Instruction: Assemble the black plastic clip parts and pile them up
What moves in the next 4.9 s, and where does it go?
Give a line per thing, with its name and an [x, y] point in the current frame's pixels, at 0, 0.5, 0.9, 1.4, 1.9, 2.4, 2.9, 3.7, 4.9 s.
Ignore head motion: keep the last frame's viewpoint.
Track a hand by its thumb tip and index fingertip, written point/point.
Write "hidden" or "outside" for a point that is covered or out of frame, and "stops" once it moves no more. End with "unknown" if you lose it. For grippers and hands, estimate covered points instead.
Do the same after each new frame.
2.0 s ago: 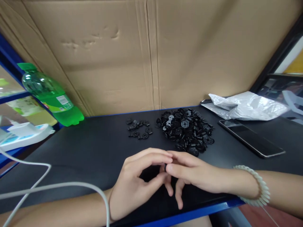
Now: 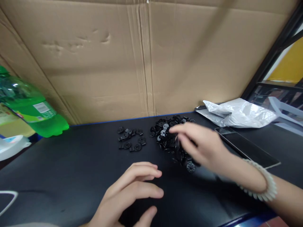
black plastic clip: [138, 147] [147, 165] [156, 185] [155, 195] [157, 197] [161, 205] [162, 206] [155, 192] hidden
left hand: [148, 195]/[162, 195] [142, 164]/[144, 150] [147, 194]/[159, 189] [151, 197]/[161, 190] [159, 199]/[165, 193] [161, 207]/[172, 205] [160, 211]/[172, 208] [148, 182]/[155, 186] [143, 173]/[156, 169]
right hand: [180, 137]/[169, 135] [180, 139]/[170, 139] [168, 182]/[160, 187] [152, 192]/[149, 195] [151, 195]/[153, 204] [167, 206]/[162, 211] [170, 212]/[160, 214] [151, 195]/[144, 182] [187, 114]/[180, 115]

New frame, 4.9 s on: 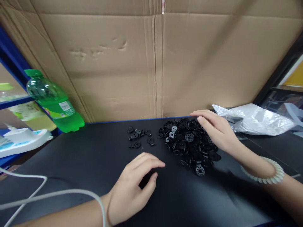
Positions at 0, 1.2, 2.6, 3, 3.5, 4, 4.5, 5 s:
black plastic clip: [151, 142] [165, 184] [170, 199] [169, 196] [165, 187] [165, 177] [164, 161] hidden
left hand: [154, 171]/[166, 168] [161, 190]/[166, 183] [174, 209]/[184, 196] [172, 207]/[181, 196] [164, 193]/[174, 186] [158, 173]/[160, 169] [156, 176]/[163, 186] [158, 179]/[168, 180]
right hand: [198, 117]/[190, 118] [166, 191]/[157, 188] [175, 212]/[163, 197] [167, 202]/[164, 196] [163, 192]/[157, 191] [165, 184]/[156, 176] [177, 166]/[165, 166] [197, 120]/[188, 121]

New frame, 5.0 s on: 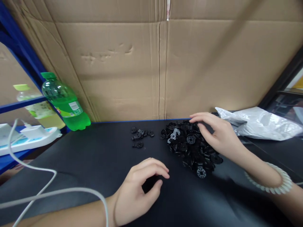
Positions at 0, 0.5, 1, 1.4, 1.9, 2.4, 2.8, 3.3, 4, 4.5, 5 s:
black plastic clip: [138, 145] [149, 156] [164, 171] [166, 175] [170, 186] [171, 177] [164, 179] hidden hidden hidden hidden
left hand: [160, 177]/[169, 179] [141, 155]/[147, 149] [162, 177]/[170, 166] [168, 181]/[174, 172] [173, 194]/[180, 184] [165, 183]/[172, 175] [163, 178]/[169, 179] [158, 170]/[167, 167] [139, 140]/[140, 135] [145, 149]/[148, 143] [170, 182]/[172, 172]
right hand: [199, 122]/[191, 123] [182, 170]/[173, 177] [167, 174]/[157, 166] [161, 180]/[157, 178] [173, 196]/[162, 190] [169, 184]/[164, 185] [165, 183]/[154, 177] [188, 140]/[182, 141] [184, 171]/[171, 173] [165, 182]/[160, 180] [168, 169]/[158, 176]

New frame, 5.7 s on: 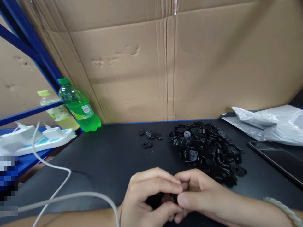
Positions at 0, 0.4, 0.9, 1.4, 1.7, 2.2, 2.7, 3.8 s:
black plastic clip: [174, 198] [175, 199] [180, 191] hidden hidden hidden hidden hidden
black plastic clip: [147, 145] [147, 145] [147, 145] [147, 145] [150, 148] [154, 153] [177, 187] [178, 198]
left hand: [184, 205]/[190, 194] [183, 210]/[188, 195] [171, 189]/[175, 191] unknown
right hand: [173, 206]/[169, 202] [178, 211]/[173, 203] [183, 207]/[167, 187] [198, 160]/[184, 150] [207, 131]/[197, 117] [191, 190]/[178, 167] [177, 183]/[175, 192] [177, 203]/[165, 207]

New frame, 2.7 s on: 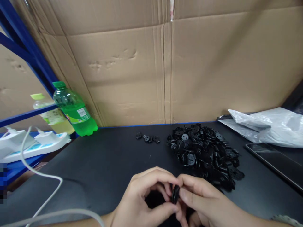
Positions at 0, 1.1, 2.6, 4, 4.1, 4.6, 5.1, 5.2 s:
black plastic clip: [175, 194] [176, 206] hidden hidden hidden hidden hidden hidden
black plastic clip: [156, 139] [156, 139] [156, 139] [167, 185] [171, 194] [177, 213] stops
left hand: [180, 208]/[184, 189] [179, 214]/[186, 203] [159, 171]/[165, 168] [173, 198]/[175, 181] [178, 210]/[179, 187] [182, 223]/[185, 212] [180, 220]/[188, 209] [180, 222]/[188, 210]
right hand: [176, 190]/[174, 199] [175, 212]/[163, 216] [215, 138]/[213, 140] [177, 195]/[174, 193] [179, 196]/[170, 193] [172, 210]/[162, 211] [171, 219]/[165, 217] [172, 222]/[167, 221]

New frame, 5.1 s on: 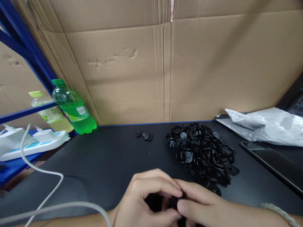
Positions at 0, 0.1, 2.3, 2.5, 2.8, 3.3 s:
black plastic clip: [138, 134] [138, 134] hidden hidden [152, 155] [174, 197]
black plastic clip: [147, 137] [147, 137] [147, 137] [147, 139] [159, 158] [160, 155]
left hand: [177, 212]/[186, 201] [178, 213]/[185, 202] [143, 144]/[145, 134] [143, 144]/[147, 137] [147, 159]/[157, 152] [177, 204]/[167, 203]
right hand: [169, 210]/[164, 209] [170, 212]/[165, 213] [208, 152]/[201, 153] [199, 192]/[190, 206] unknown

